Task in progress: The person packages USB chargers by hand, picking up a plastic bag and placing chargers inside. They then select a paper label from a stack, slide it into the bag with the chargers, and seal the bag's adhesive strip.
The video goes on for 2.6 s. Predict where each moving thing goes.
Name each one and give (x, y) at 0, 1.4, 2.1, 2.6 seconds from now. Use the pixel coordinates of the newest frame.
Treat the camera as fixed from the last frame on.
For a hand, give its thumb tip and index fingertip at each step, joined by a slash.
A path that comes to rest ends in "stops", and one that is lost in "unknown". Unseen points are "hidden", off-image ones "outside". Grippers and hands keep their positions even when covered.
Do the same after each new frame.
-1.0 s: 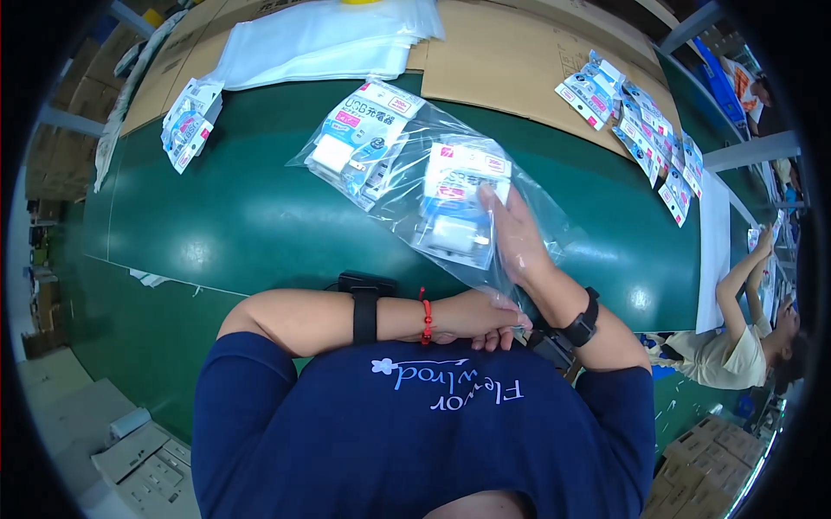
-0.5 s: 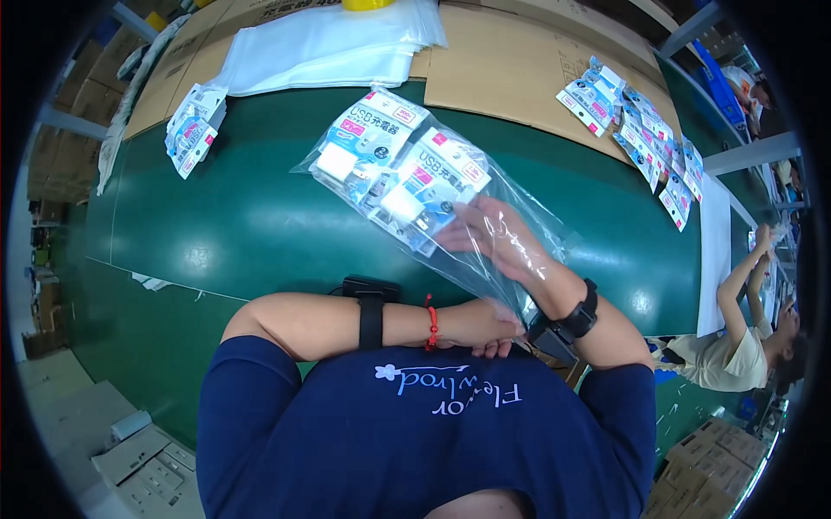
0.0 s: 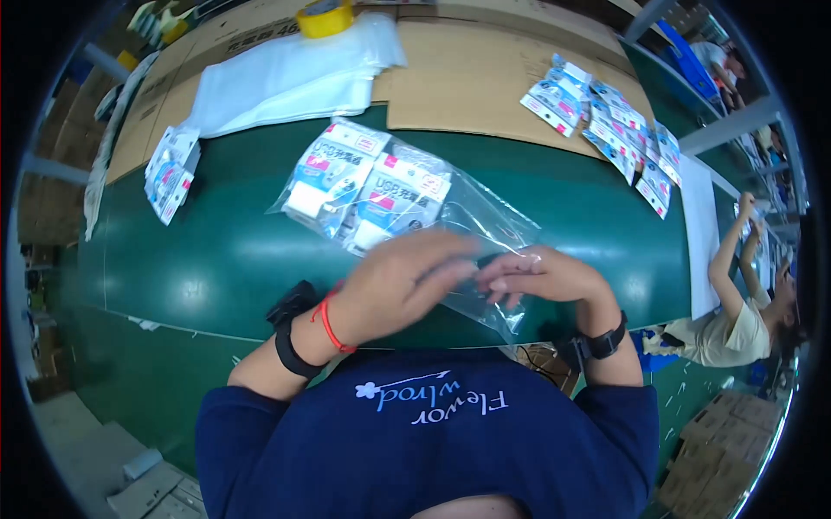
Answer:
clear plastic bag: (415, 221) (439, 233) stops
packaged USB charger: hidden (333, 166) (366, 187) (478, 214)
packaged USB charger: hidden (505, 84) (531, 65) (511, 162)
left hand: (470, 298)/(477, 273) (327, 182)/(347, 159) (352, 204)/(356, 177) (465, 219)/(460, 184)
right hand: (500, 278)/(481, 271) (515, 110)/(521, 93) (544, 57)/(543, 53) (529, 186)/(511, 143)

